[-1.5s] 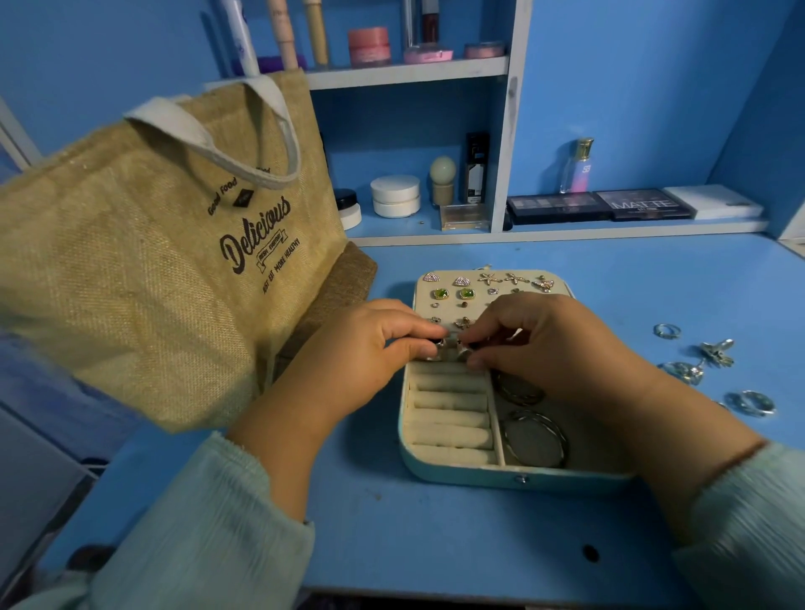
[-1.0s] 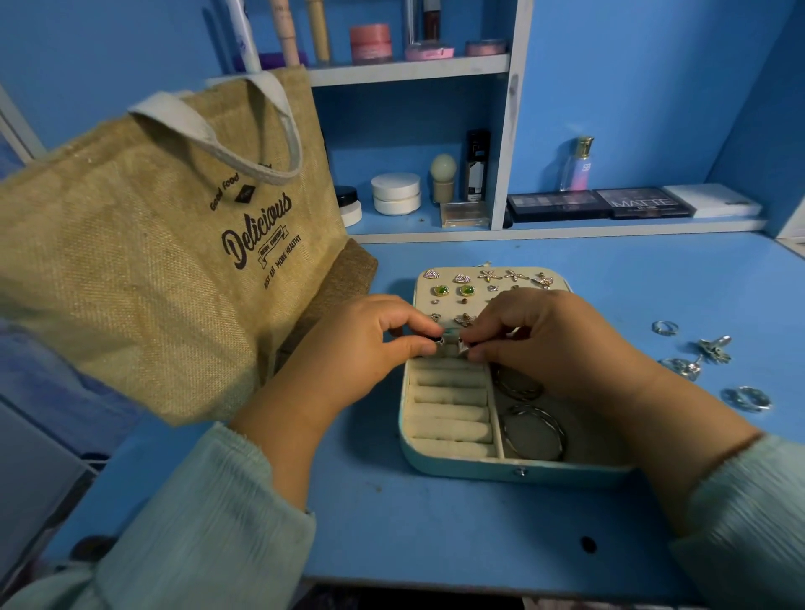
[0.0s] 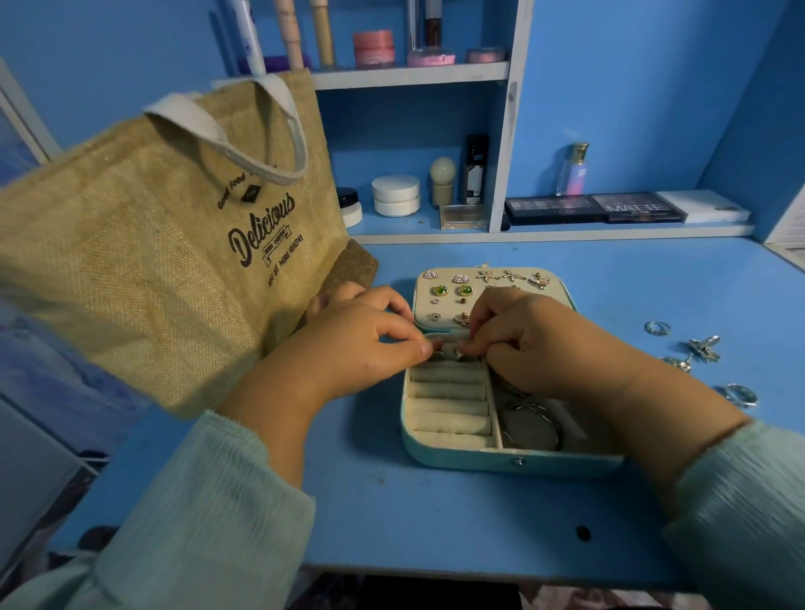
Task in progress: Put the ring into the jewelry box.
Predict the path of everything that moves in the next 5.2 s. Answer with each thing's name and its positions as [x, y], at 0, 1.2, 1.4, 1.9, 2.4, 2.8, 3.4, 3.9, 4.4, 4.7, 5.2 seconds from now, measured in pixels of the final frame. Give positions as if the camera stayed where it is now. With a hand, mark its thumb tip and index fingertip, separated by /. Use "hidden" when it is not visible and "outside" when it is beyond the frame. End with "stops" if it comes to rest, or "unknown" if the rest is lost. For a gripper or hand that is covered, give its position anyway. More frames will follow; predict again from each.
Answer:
silver band ring: [737, 395] [737, 395] [737, 395] [719, 403] [672, 359] [600, 333] [446, 349] [436, 364] [434, 371] stops
small jeweled silver ring: hidden [737, 395] [737, 395] [731, 395] [693, 361] [606, 339] [468, 349] [456, 358] [455, 368] [458, 371] [460, 377]
left hand: [435, 341]/[426, 364] [667, 364]/[654, 365] [701, 389]/[689, 373] [690, 392]/[686, 386] [654, 340]/[641, 343] [581, 322]/[579, 329] [447, 335]/[449, 329] [438, 345]/[446, 337] [439, 354]/[453, 344] [443, 358]/[453, 348] [439, 356]/[445, 351]
right hand: [474, 340]/[465, 355] [741, 392]/[741, 400] [790, 392]/[765, 387] [737, 398]/[725, 396] [693, 354]/[699, 359] [611, 327]/[611, 341] [471, 342]/[472, 350] [456, 352]/[450, 350] [453, 357]/[444, 357] [452, 359]/[442, 358] [455, 359]/[438, 356]

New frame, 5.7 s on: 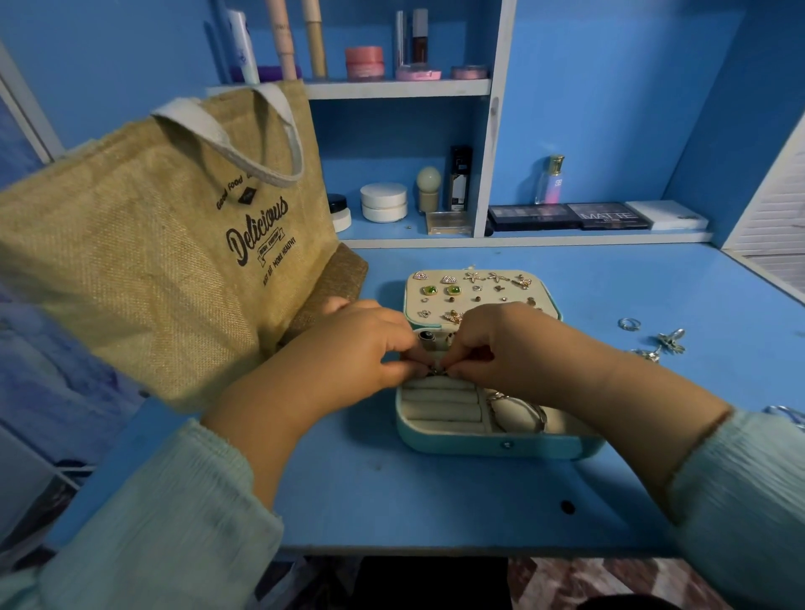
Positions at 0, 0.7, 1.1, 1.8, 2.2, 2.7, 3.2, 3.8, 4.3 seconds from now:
ornate silver ring: [646, 356] [646, 356] [646, 356] [646, 356] [646, 357] [640, 348] [564, 305] [443, 336] [435, 369]
silver flower ring: [670, 340] [670, 340] [670, 340] [670, 340] [670, 340] [680, 337] [609, 312] [482, 333] [456, 365]
left hand: [431, 361]/[429, 354] [435, 360]/[439, 363] [439, 332]/[442, 343] [644, 342]/[631, 335] [663, 351]/[645, 338] [645, 334]/[638, 340] [563, 315]/[564, 315] [441, 343]/[462, 318] [433, 368]/[454, 334]
right hand: [442, 363]/[431, 364] [451, 359]/[436, 361] [468, 361]/[452, 363] [684, 343]/[674, 348] [703, 341]/[662, 309] [690, 330]/[683, 333] [602, 314]/[591, 282] [470, 350]/[457, 319] [459, 373]/[432, 344]

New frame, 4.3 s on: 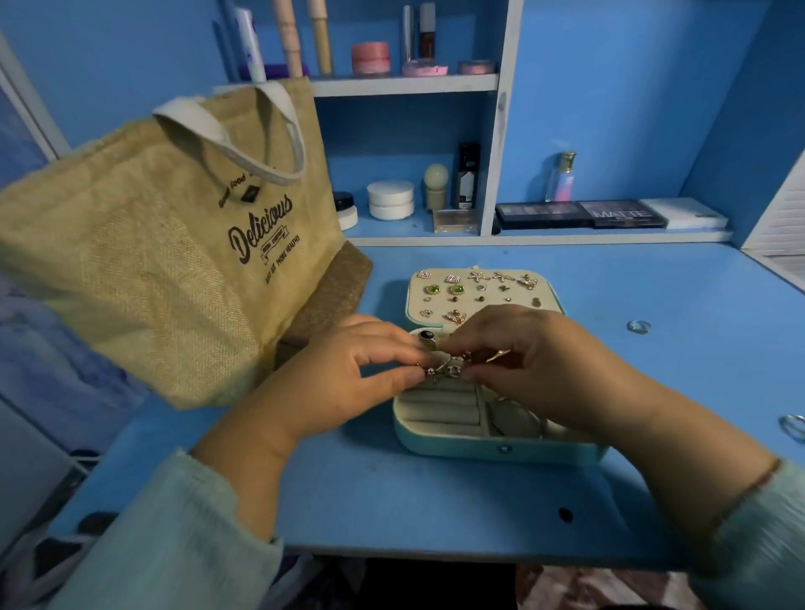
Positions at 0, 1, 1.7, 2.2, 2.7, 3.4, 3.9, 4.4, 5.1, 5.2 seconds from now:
ornate silver ring: [433, 370] [426, 385] [427, 385] [423, 384] [421, 377] [427, 382] [425, 384] hidden hidden hidden
silver flower ring: [455, 366] [456, 382] [453, 383] [457, 383] [456, 378] [457, 385] [460, 388] [457, 382] stops
left hand: [430, 369]/[453, 334] [427, 391]/[448, 361] [434, 395]/[446, 341] [448, 405]/[437, 385] [440, 396]/[434, 373] [435, 403]/[437, 387] [432, 398]/[421, 397] [479, 346]/[474, 355] [662, 323]/[642, 311] [657, 320]/[633, 315]
right hand: [457, 375]/[430, 345] [458, 398]/[438, 375] [460, 395]/[441, 375] [462, 395]/[443, 378] [459, 392]/[441, 371] [476, 381]/[447, 387] [491, 374]/[447, 387] [512, 360]/[491, 370] outside outside

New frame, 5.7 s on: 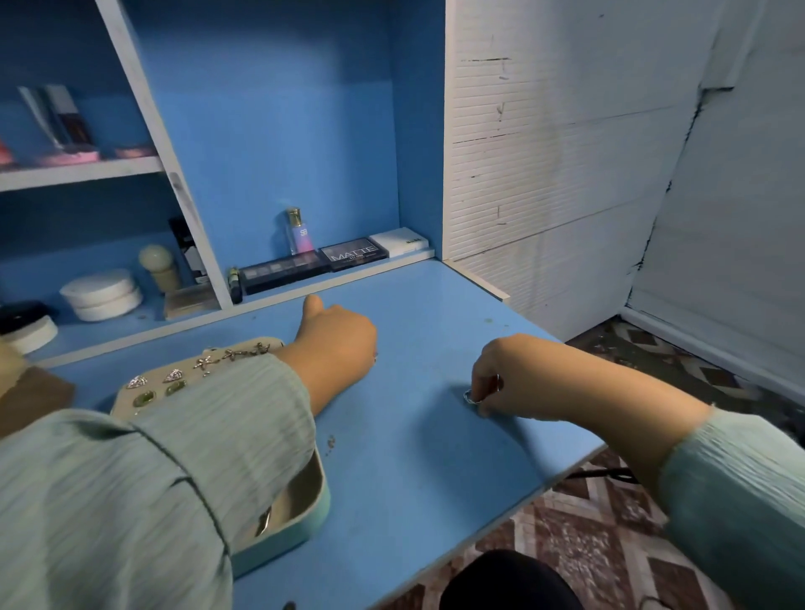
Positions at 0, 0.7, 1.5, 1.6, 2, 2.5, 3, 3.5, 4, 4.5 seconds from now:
thin silver ring: [345, 364] [296, 378] [110, 532] [117, 551] [124, 570] [149, 564] [128, 575] [143, 527] stops
silver ring with coil detail: [472, 399] [348, 379] [156, 521] [160, 534] [168, 546] [174, 552] [177, 547] [184, 506] stops
left hand: [368, 339]/[362, 349] [287, 371]/[284, 383] [92, 556]/[119, 535] [102, 555]/[127, 545] [111, 572]/[95, 601] [124, 562]/[147, 545] [115, 582]/[110, 588] [79, 434]/[94, 413] [111, 418]/[125, 407] [125, 390]/[138, 380]
right hand: [475, 405]/[471, 398] [350, 369]/[348, 379] [138, 545]/[123, 529] [138, 555]/[128, 548] [138, 554]/[136, 555] [147, 548]/[122, 567] [150, 552]/[121, 561] [253, 369]/[253, 362] [283, 360]/[304, 379] [281, 338]/[300, 356]

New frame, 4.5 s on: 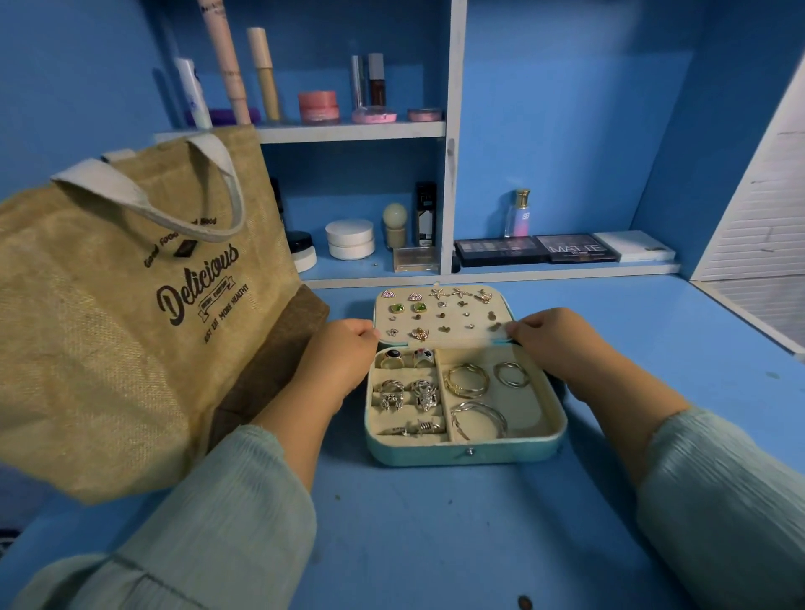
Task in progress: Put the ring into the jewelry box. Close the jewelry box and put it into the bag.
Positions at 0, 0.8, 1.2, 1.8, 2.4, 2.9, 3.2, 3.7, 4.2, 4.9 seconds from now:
turquoise jewelry box: [459, 384] [458, 370] [461, 368] [465, 394] [465, 398] [463, 399] [464, 400] stops
left hand: [373, 325]/[378, 319] [375, 322]/[368, 286] [360, 307]/[368, 304] [366, 338]/[376, 332] [380, 350]/[387, 347] [382, 359]/[392, 352] [387, 369]/[403, 345] [396, 353]/[395, 319] [447, 403]/[414, 331] [436, 457]/[440, 346]
right hand: [508, 320]/[515, 343] [531, 306]/[518, 300] [553, 291]/[525, 313] [547, 324]/[538, 346] [542, 344]/[537, 348] [549, 353]/[536, 346] [542, 361]/[535, 349] [544, 367]/[528, 327] [534, 375]/[507, 334] [528, 466]/[503, 359]

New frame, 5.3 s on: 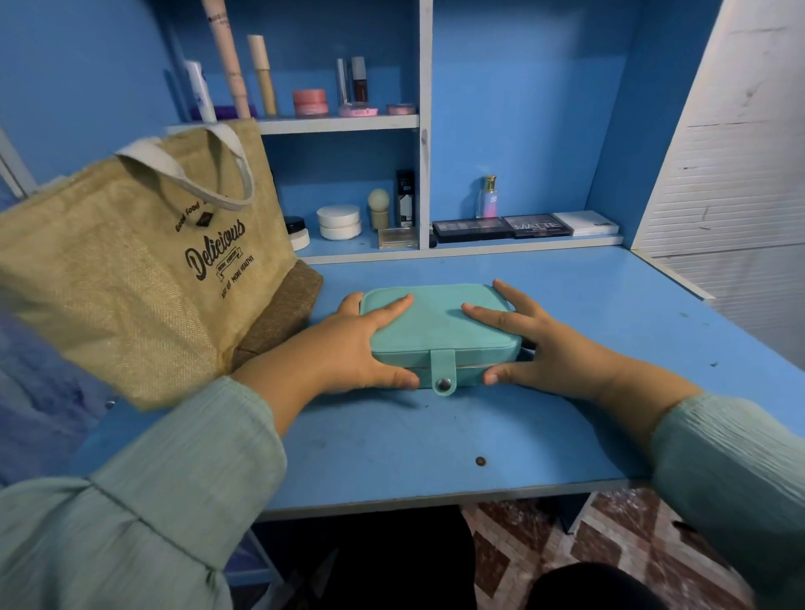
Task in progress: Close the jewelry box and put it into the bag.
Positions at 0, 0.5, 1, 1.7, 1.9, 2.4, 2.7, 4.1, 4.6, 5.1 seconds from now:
turquoise jewelry box: [440, 336] [438, 332] [441, 335] [438, 337] [435, 336] [436, 336] [436, 335] [527, 294] [503, 302] [503, 302]
left hand: [421, 382]/[418, 288] [408, 366]/[412, 284] [413, 373]/[417, 288] [412, 388]/[439, 307] [419, 384]/[437, 303] [419, 368]/[398, 284] [421, 367]/[386, 280] [520, 307]/[489, 259] [483, 274]/[482, 270] [246, 187]/[244, 171]
right hand: [480, 381]/[464, 301] [485, 359]/[462, 300] [482, 367]/[455, 310] [451, 372]/[446, 326] [434, 379]/[435, 283] [428, 377]/[422, 288] [431, 381]/[425, 298] [558, 311]/[583, 250] [544, 259]/[535, 256] [337, 202]/[330, 185]

